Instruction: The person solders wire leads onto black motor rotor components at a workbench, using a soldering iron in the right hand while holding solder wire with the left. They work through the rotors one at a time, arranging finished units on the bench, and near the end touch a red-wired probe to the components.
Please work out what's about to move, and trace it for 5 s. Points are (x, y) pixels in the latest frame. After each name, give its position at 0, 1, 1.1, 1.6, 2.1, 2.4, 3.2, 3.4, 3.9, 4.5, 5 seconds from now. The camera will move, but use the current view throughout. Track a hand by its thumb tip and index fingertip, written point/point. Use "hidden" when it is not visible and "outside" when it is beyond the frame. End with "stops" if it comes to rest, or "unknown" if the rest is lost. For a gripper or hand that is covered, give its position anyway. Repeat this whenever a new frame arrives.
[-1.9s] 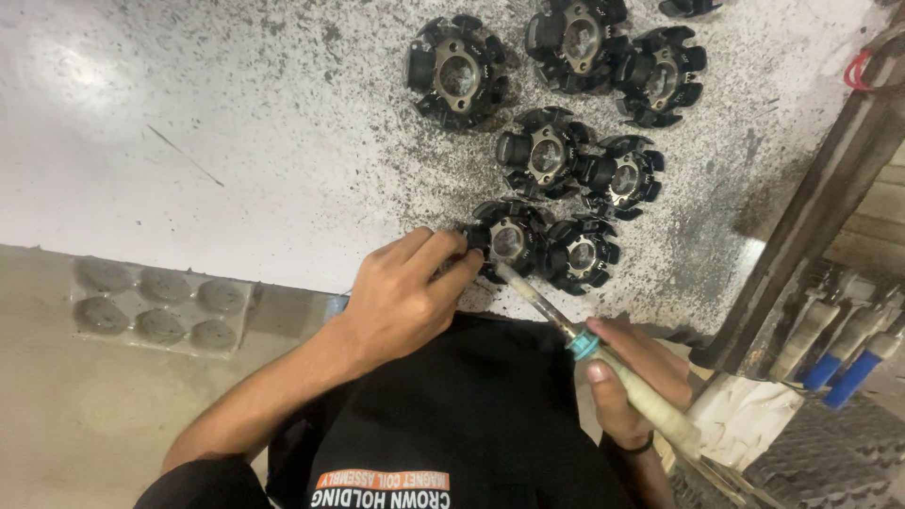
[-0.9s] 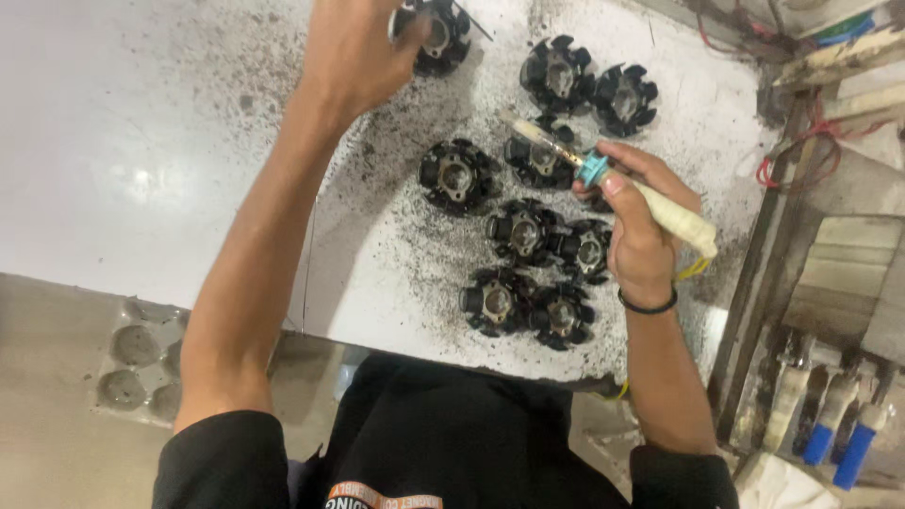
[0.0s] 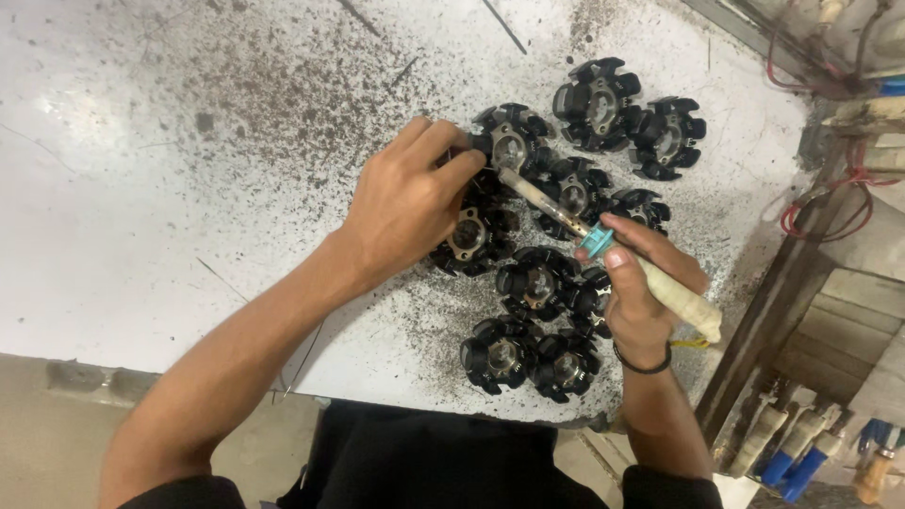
cream-handled soldering iron with teal collar: (614, 253) (634, 236) (688, 276) (756, 500) (785, 441) stops
blue-handled soldering iron: (817, 455) (817, 455) (817, 455) (817, 455) (817, 447) outside (692, 310) (653, 214) (624, 240) (611, 257) (611, 256)
thin solder wire: (304, 361) (304, 361) (303, 354) hidden hidden hidden hidden (323, 329) (335, 355) (347, 344) (345, 345)
left hand: (451, 169)/(475, 159) (465, 148)/(479, 140) (434, 122)/(461, 119) (486, 388)/(502, 400) (552, 449)/(567, 453) (592, 460)/(599, 460) (522, 246)/(552, 250) (458, 112)/(477, 113) (458, 152)/(477, 140) stops
right hand: (616, 249)/(612, 218) (641, 234)/(634, 204) (700, 282)/(688, 246) outside/(769, 491) (799, 441)/(810, 446) outside (725, 341)/(692, 267) (668, 214)/(653, 182) (608, 242)/(614, 209) (595, 261)/(597, 228) (594, 254)/(600, 224)

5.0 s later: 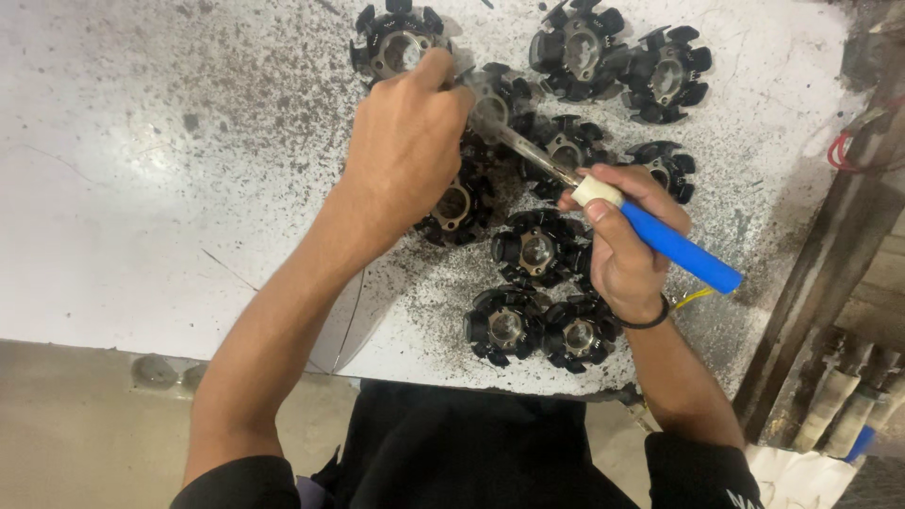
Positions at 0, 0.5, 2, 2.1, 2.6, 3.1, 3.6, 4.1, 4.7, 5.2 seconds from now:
blue-handled soldering iron: (611, 205) (610, 205) (574, 285) (573, 282) (578, 284) (578, 280) (653, 306) (597, 412) (593, 409) (599, 403)
left hand: (442, 116)/(462, 98) (446, 120)/(451, 119) (412, 212)/(424, 200) (409, 214)/(427, 199) (411, 206)/(426, 200) (410, 206)/(425, 202) (378, 247)/(394, 235) (461, 349)/(478, 329) (464, 346)/(480, 327) (459, 352)/(476, 325)
right hand: (595, 206)/(598, 173) (595, 208)/(602, 176) (570, 278)/(562, 253) (569, 277)/(561, 253) (574, 281)/(565, 254) (574, 277)/(564, 252) (649, 316)/(635, 276) (597, 412)/(586, 383) (592, 406)/(578, 377) (599, 404)/(588, 378)

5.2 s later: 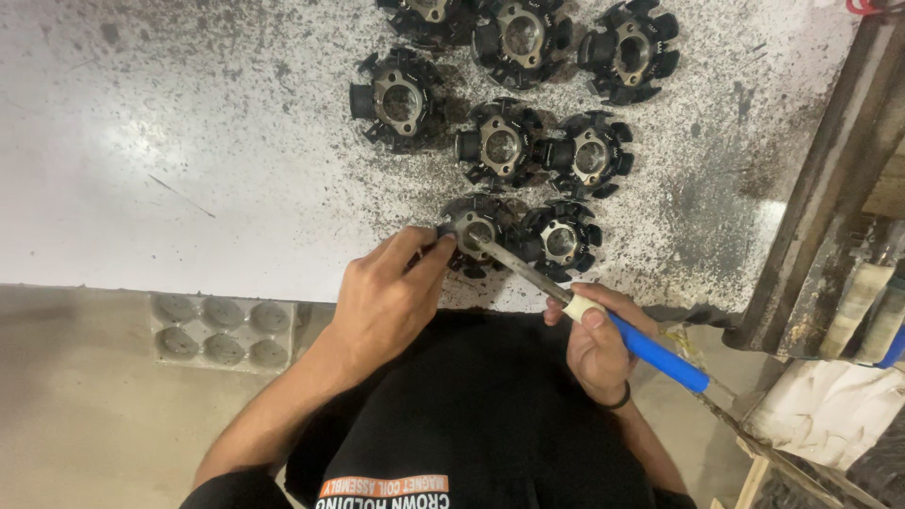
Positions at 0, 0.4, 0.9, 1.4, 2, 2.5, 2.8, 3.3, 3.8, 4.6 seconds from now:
blue-handled soldering iron: (594, 317) (594, 316) (638, 221) (615, 234) (614, 235) (611, 235) (734, 205) (684, 175) (616, 250) (548, 268)
black rotor with metal hub: outside outside outside outside outside outside outside outside (383, 218) (392, 210)
left hand: (435, 270)/(447, 239) (434, 262)/(445, 238) (414, 188)/(441, 157) (451, 167)/(460, 151) (450, 163)/(465, 149) (450, 158)/(464, 142) (368, 130)/(400, 125) (310, 14)/outside (354, 258)/(353, 218) (373, 253)/(367, 228)
right hand: (594, 319)/(582, 294) (594, 319)/(581, 291) (646, 228)/(632, 201) (611, 227)/(594, 201) (615, 231)/(600, 205) (609, 230)/(598, 205) (732, 202)/(738, 169) (690, 178)/(678, 145) (623, 253)/(607, 220) (545, 269)/(526, 244)

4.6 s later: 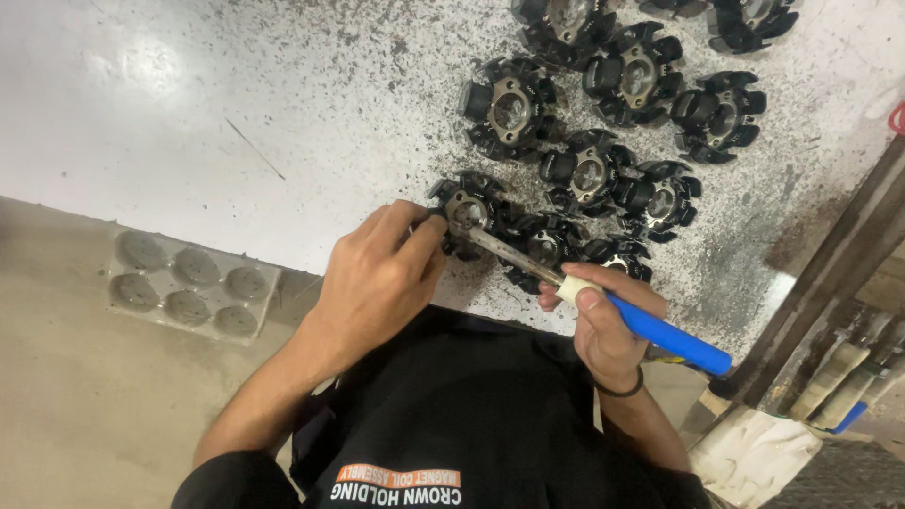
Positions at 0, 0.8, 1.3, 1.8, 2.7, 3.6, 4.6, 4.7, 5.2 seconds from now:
blue-handled soldering iron: (593, 298) (595, 299) (599, 341) (595, 340) (599, 354) (600, 354) (680, 159) (672, 137) (569, 152)
black rotor with metal hub: outside outside outside outside outside outside outside outside (397, 109)
left hand: (435, 250)/(440, 225) (426, 243)/(437, 222) (411, 254)/(423, 236) (423, 253)/(439, 234) (428, 253)/(437, 232) (430, 259)/(440, 235) unknown
right hand: (590, 299)/(574, 270) (589, 304)/(574, 273) (607, 338)/(593, 302) (602, 338)/(585, 308) (571, 345)/(586, 306) (571, 339)/(586, 306) (684, 157)/(668, 123) (668, 135)/(653, 102) (564, 151)/(551, 125)

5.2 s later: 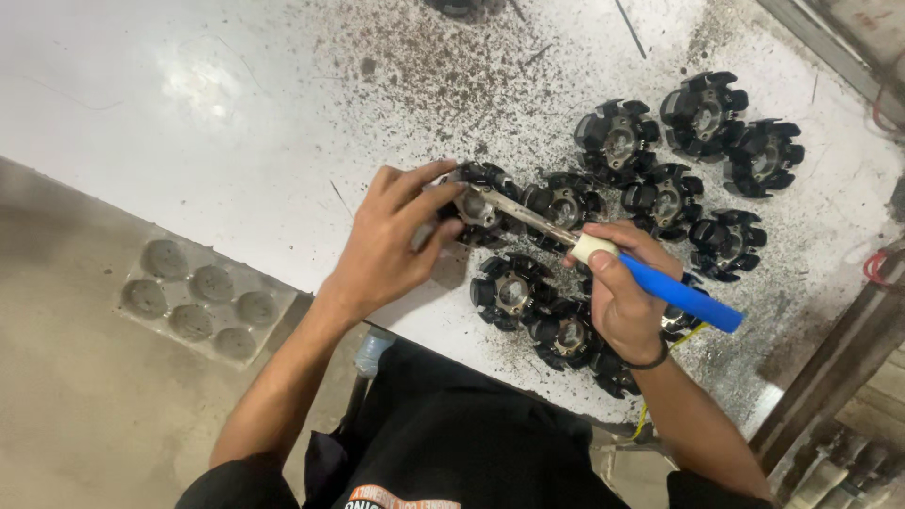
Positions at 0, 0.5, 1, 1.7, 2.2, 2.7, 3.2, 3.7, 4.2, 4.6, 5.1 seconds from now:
blue-handled soldering iron: (605, 257) (607, 268) (612, 261) (619, 256) (658, 271) (624, 295) (621, 301) (632, 300) (708, 131) (649, 122) (625, 139)
black rotor with metal hub: (460, 4) hidden hidden hidden hidden hidden hidden hidden hidden (497, 56) (510, 53)
left hand: (445, 227)/(449, 191) (444, 232)/(447, 218) (448, 233)/(453, 216) (448, 236)/(453, 215) (437, 235)/(439, 219) (444, 244)/(450, 227) (456, 244)/(457, 225) (429, 249)/(436, 233) unknown
right hand: (602, 255)/(592, 232) (601, 269)/(589, 247) (607, 262)/(594, 240) (614, 260)/(598, 239) (647, 272)/(628, 251) (629, 290)/(618, 267) (615, 284)/(611, 268) (634, 288)/(627, 269) (716, 115)/(697, 102) (644, 110)/(633, 92) (610, 133)/(602, 110)

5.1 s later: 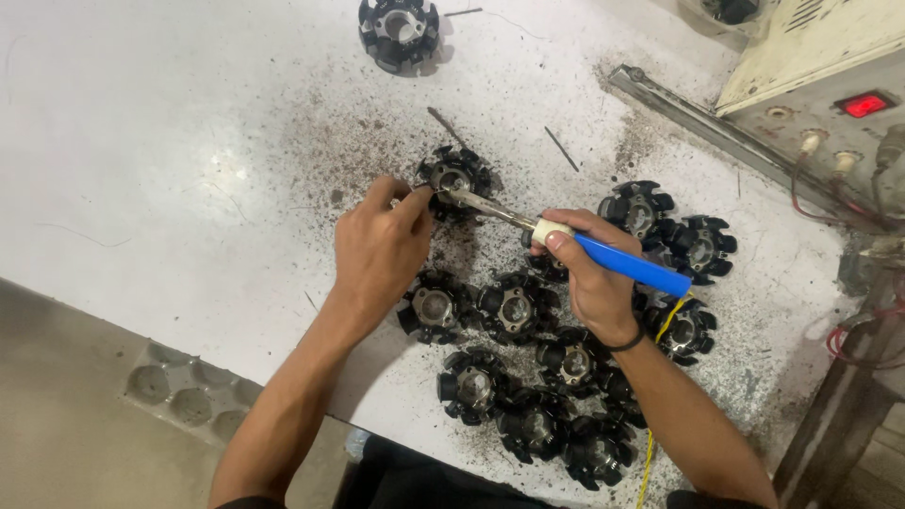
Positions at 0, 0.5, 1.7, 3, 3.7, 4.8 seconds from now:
blue-handled soldering iron: (568, 240) (563, 233) (559, 216) (567, 242) (573, 241) (569, 229)
left hand: (422, 207)/(427, 189) (424, 201)/(427, 187) (421, 195)/(422, 193) (419, 194)/(428, 186) (438, 198)/(439, 189) (438, 191)/(438, 181)
right hand: (555, 237)/(547, 216) (554, 229)/(545, 208) (552, 213)/(541, 194) (561, 229)/(554, 216) (566, 225)/(558, 212) (554, 210)/(549, 205)

